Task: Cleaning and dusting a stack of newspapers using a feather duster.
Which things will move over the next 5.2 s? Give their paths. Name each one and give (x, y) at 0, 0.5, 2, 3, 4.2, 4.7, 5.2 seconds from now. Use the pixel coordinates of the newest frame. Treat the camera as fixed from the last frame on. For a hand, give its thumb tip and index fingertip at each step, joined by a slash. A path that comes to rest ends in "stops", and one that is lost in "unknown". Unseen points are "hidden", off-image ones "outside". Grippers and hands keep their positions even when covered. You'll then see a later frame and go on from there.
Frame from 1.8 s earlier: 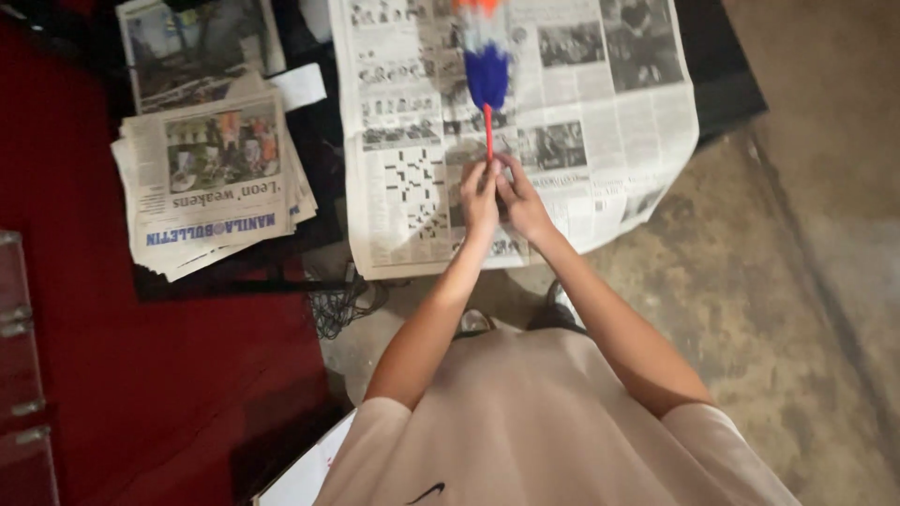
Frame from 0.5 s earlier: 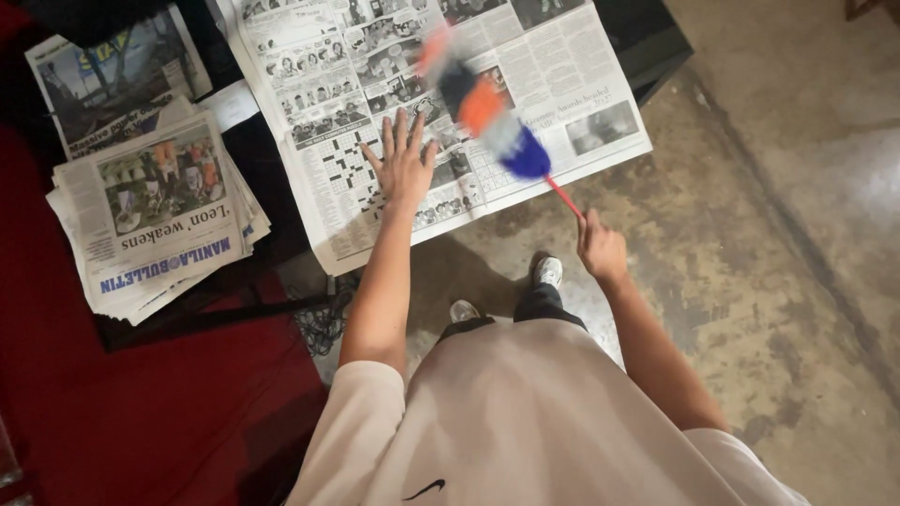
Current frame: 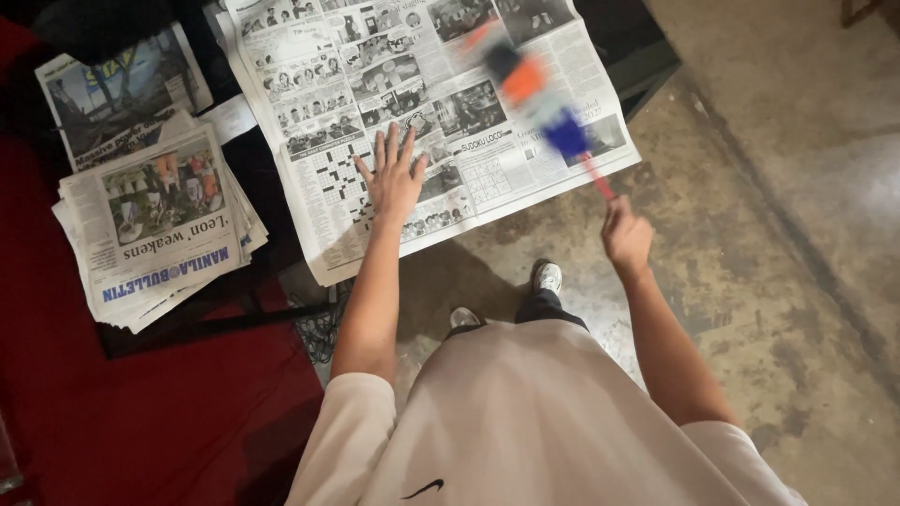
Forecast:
multicolored feather duster: (560, 126) (617, 8) outside (526, 25) (479, 0) (378, 101) (339, 136)
left hand: (425, 157)/(413, 132) (544, 207)/(547, 172) (489, 185)/(485, 189) (355, 266)/(361, 274) (414, 164)/(402, 151) (416, 171)/(421, 169) (356, 220)/(356, 214)
right hand: (610, 204)/(615, 206) (633, 110)/(619, 135) (638, 26)/(632, 50) (535, 107)/(527, 108) (516, 100)/(509, 85) (470, 138)/(470, 133) (507, 127)/(497, 103)

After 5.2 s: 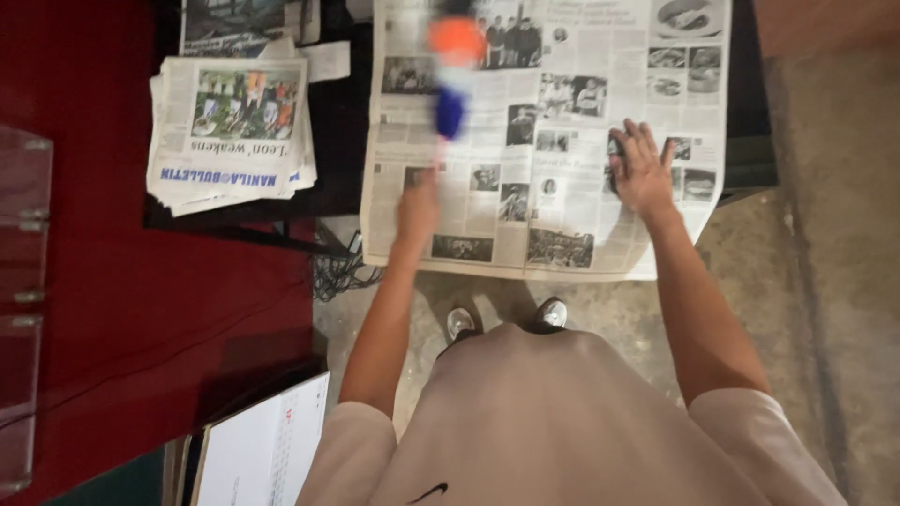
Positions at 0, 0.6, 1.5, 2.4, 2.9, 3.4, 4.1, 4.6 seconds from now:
multicolored feather duster: (450, 105) (474, 194) (383, 149) (617, 63) (697, 78) (683, 110) (748, 217) (835, 165)
left hand: (432, 190)/(434, 184) (433, 258)/(438, 253) (418, 223)/(424, 216) (533, 169)/(527, 130) (528, 166)/(521, 127) (538, 162)/(530, 124) (552, 143)/(534, 108) (596, 174)/(589, 154)
right hand: (609, 159)/(609, 133) (628, 155)/(638, 120) (612, 164)/(613, 143) (627, 166)/(620, 170) (684, 169)/(682, 180) (667, 209)/(667, 219) (694, 290)/(676, 304) (786, 248)/(755, 262)

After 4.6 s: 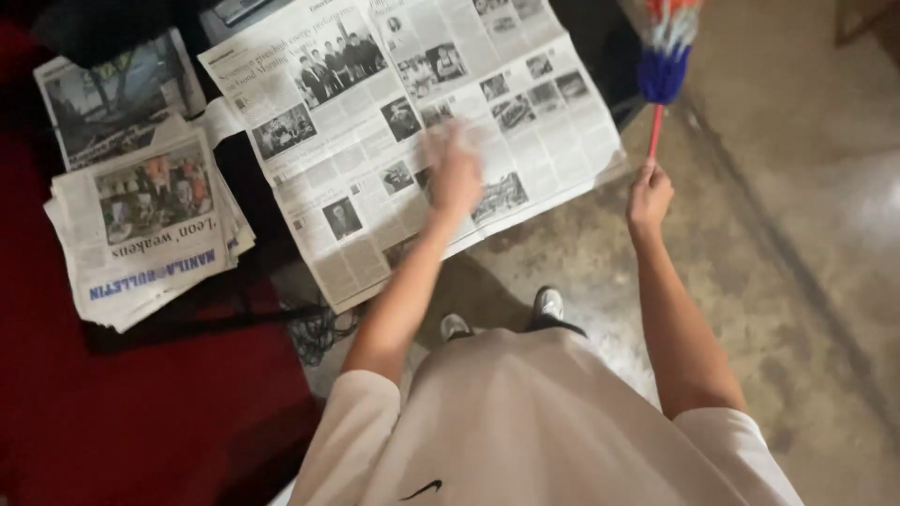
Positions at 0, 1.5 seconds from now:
multicolored feather duster: (662, 70) (437, 91)
open broadsheet newspaper: (415, 126) (329, 197)
left hand: (473, 149)/(462, 133) (342, 288)/(321, 299)
right hand: (654, 156)/(637, 177) (502, 138)/(503, 154)

